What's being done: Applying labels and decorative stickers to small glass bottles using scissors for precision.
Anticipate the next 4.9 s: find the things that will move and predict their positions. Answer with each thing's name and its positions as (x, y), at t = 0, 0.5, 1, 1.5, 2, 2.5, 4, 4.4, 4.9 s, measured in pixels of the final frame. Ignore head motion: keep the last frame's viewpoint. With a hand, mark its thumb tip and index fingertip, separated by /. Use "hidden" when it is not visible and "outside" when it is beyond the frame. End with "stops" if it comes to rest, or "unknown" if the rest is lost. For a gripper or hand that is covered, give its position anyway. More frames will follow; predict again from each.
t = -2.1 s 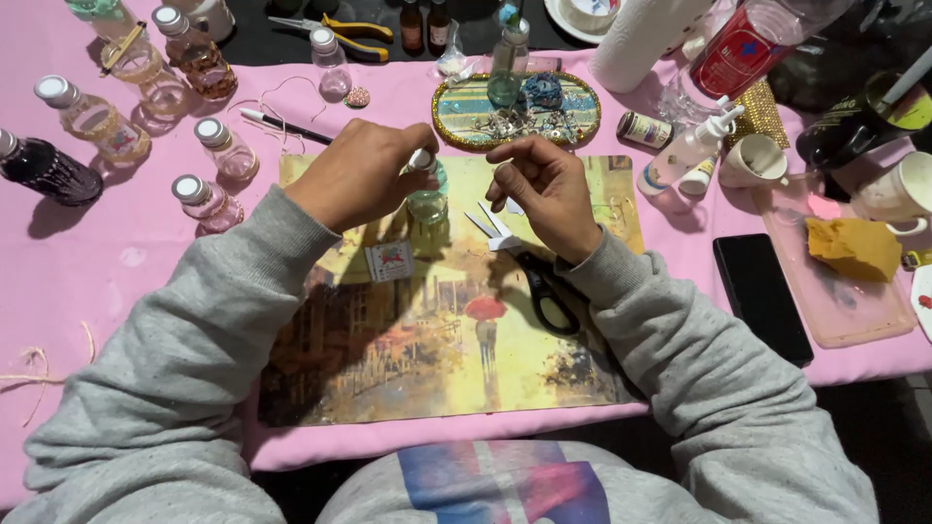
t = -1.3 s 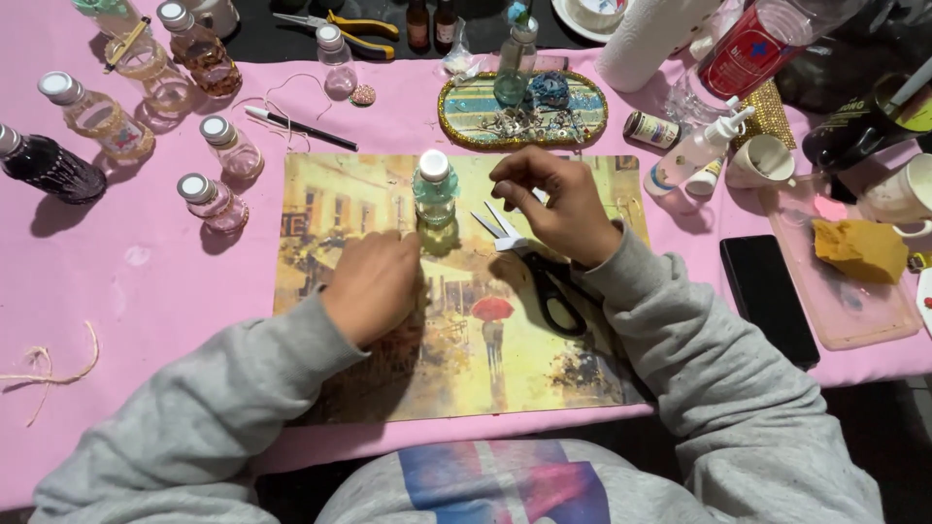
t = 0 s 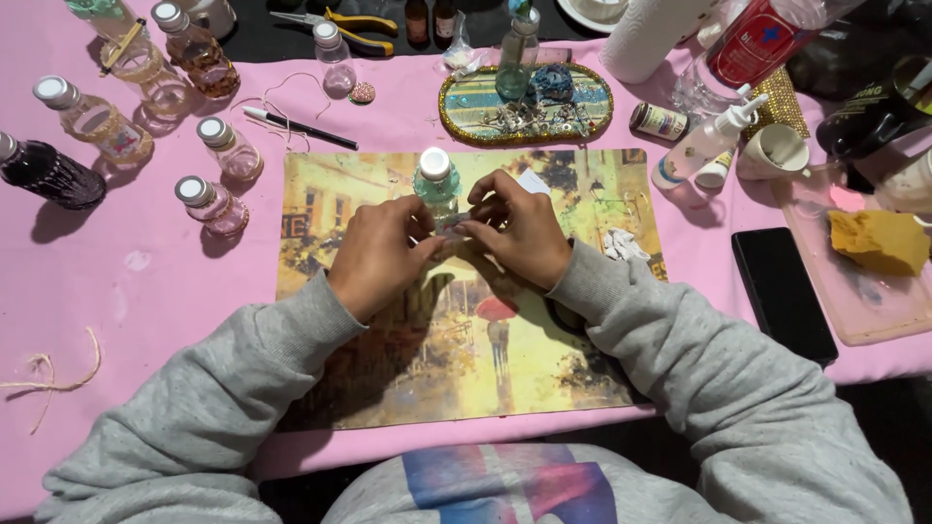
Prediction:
small printed paper label: (450, 229) (445, 217) (448, 205) (448, 211) (447, 213) (447, 214) (476, 246) (486, 255) (478, 218)
left hand: (442, 241)/(425, 225) (436, 216)/(431, 154) (440, 212)/(446, 166) (440, 214)/(443, 164) (437, 211)/(436, 159) (439, 211)/(436, 161) (428, 247)/(418, 119) (468, 250)/(457, 215) (458, 237)/(464, 205)
right hand: (461, 227)/(475, 200) (461, 210)/(473, 177) (461, 210)/(473, 167) (459, 210)/(473, 168) (458, 214)/(472, 170) (457, 214)/(474, 171) (491, 245)/(494, 192) (500, 247)/(502, 193) (557, 240)/(545, 222)

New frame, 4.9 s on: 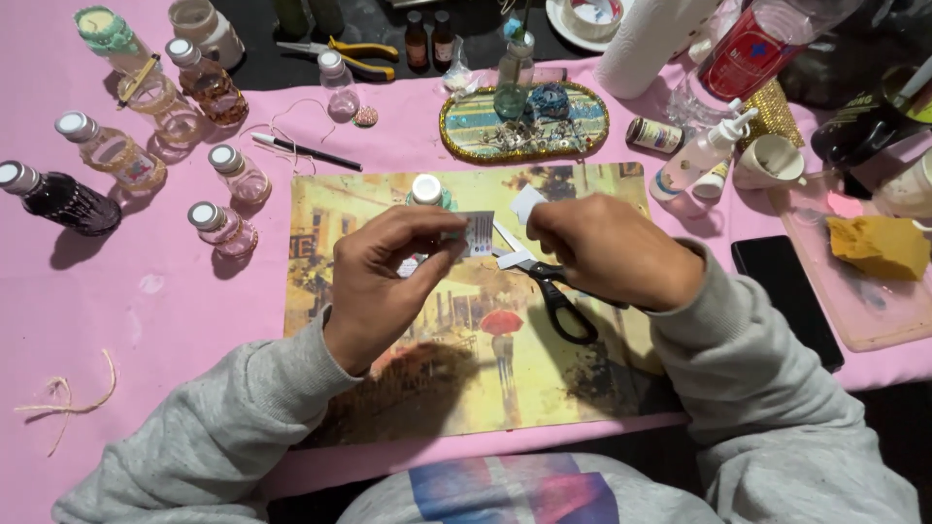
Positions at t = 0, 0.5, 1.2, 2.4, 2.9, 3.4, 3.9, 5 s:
small printed paper label: (473, 233) (460, 218) (465, 226) (469, 168) (475, 183) (479, 191) stops
black-handled scissors: (542, 277) (530, 279) (539, 280) (484, 216) (447, 207) stops
left hand: (455, 252)/(461, 221) (444, 237)/(447, 210) (450, 243)/(455, 217) (456, 191)/(448, 160) (463, 203)/(455, 170) (468, 210)/(466, 179) stops
right hand: (553, 252)/(541, 235) (506, 276)/(501, 255) (566, 304)/(569, 290) (552, 291)/(490, 239) (500, 315)/(476, 268) (508, 310)/(476, 266) stops

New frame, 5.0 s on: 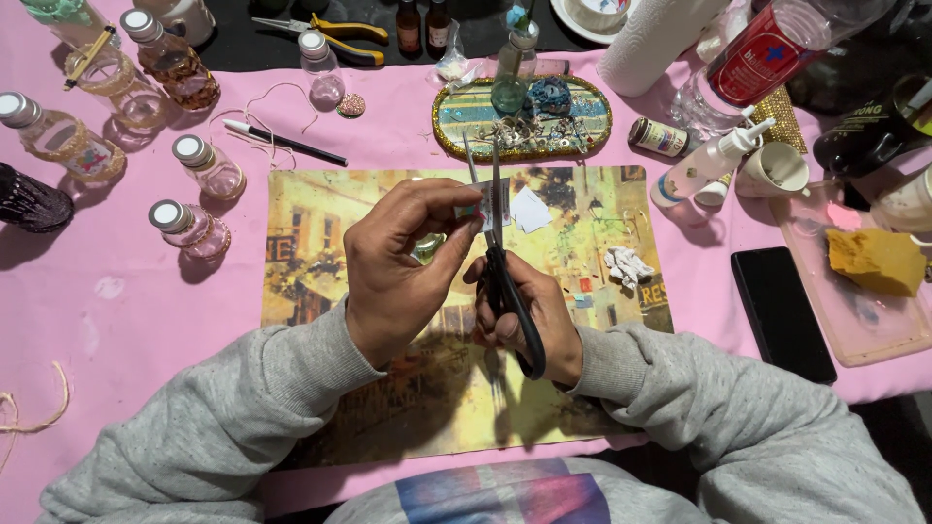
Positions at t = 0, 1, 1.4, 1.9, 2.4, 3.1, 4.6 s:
right hand: (509, 325)/(471, 274) (514, 327)/(470, 274) (511, 325)/(470, 273) (511, 326)/(470, 273) (510, 324)/(469, 274) (510, 324)/(469, 272) (492, 313)/(474, 281)

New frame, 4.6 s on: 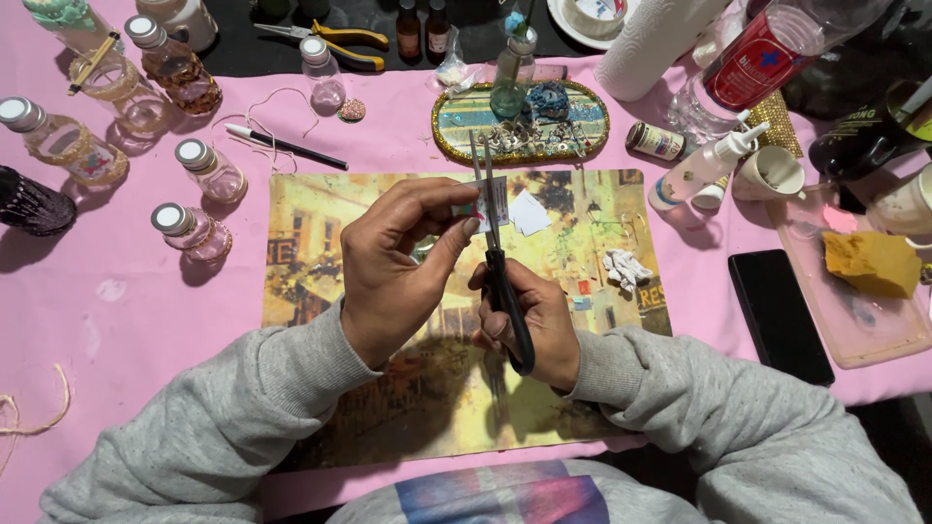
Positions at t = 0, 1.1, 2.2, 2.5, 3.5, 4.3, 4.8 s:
small printed paper label: (486, 204) (486, 204) (458, 209) (470, 220) stops
black-handled scissors: (495, 256) (495, 256) (536, 250) (505, 271) (497, 267) stops
left hand: (473, 224)/(475, 192) (474, 227)/(476, 194) (465, 215)/(442, 189) (477, 225)/(466, 211) stops
right hand: (491, 316)/(473, 283) (488, 313)/(476, 291) (531, 304)/(504, 270) (512, 335)/(476, 291) (502, 326)/(474, 297) (499, 322)/(473, 295) (497, 320)/(475, 297)

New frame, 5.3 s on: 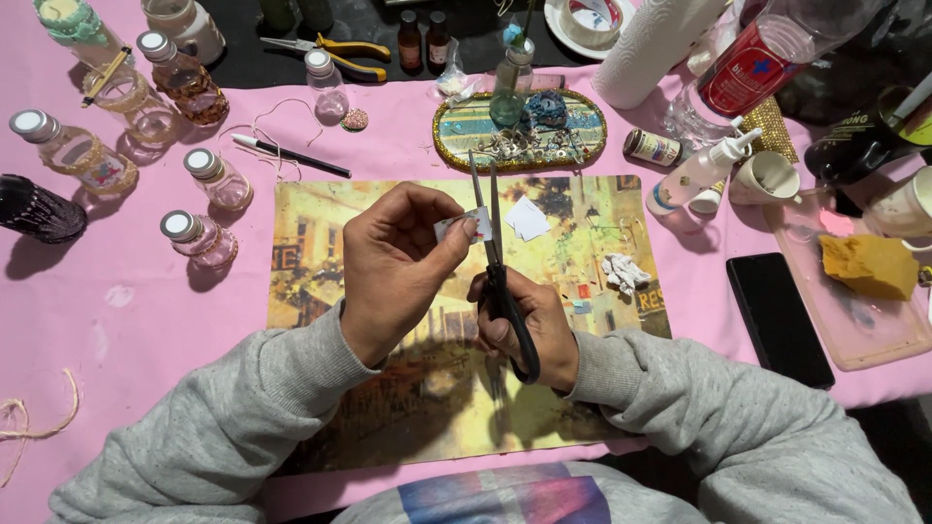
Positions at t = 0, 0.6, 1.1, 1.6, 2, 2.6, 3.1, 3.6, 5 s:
small printed paper label: (463, 227) (463, 227) (462, 228) (462, 228) (466, 219) (469, 209) (472, 204) (471, 213) (466, 209)
black-handled scissors: (495, 271) (496, 271) (497, 270) (519, 254) (514, 264) (508, 271) (501, 274) (498, 273) (495, 269)
left hand: (470, 226)/(460, 214) (471, 226)/(462, 215) (472, 227)/(461, 215) (470, 226)/(455, 202) (471, 228)/(449, 201) (476, 233)/(469, 203) stops
right hand: (494, 322)/(473, 298) (490, 324)/(474, 297) (490, 325)/(478, 302) (512, 306)/(487, 290) (514, 317)/(484, 289) (515, 325)/(483, 295) (503, 328)/(478, 300) (500, 323)/(477, 304) (494, 318)/(474, 302)

